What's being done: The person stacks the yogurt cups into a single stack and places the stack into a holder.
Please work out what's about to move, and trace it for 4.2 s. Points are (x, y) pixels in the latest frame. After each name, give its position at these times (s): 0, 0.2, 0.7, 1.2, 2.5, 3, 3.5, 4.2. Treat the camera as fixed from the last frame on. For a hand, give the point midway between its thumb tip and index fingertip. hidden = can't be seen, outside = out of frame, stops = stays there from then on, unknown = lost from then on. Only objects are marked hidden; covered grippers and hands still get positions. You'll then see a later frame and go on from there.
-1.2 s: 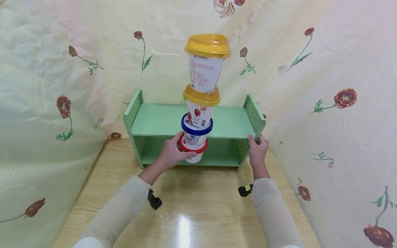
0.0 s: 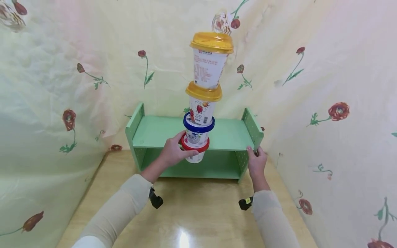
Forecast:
stack of four yogurt cups: (203, 101) (204, 100) (204, 99) (200, 97) (203, 93) (202, 92) stops
left hand: (203, 141) (203, 140) (203, 137) (201, 134) (204, 130) (203, 126) stops

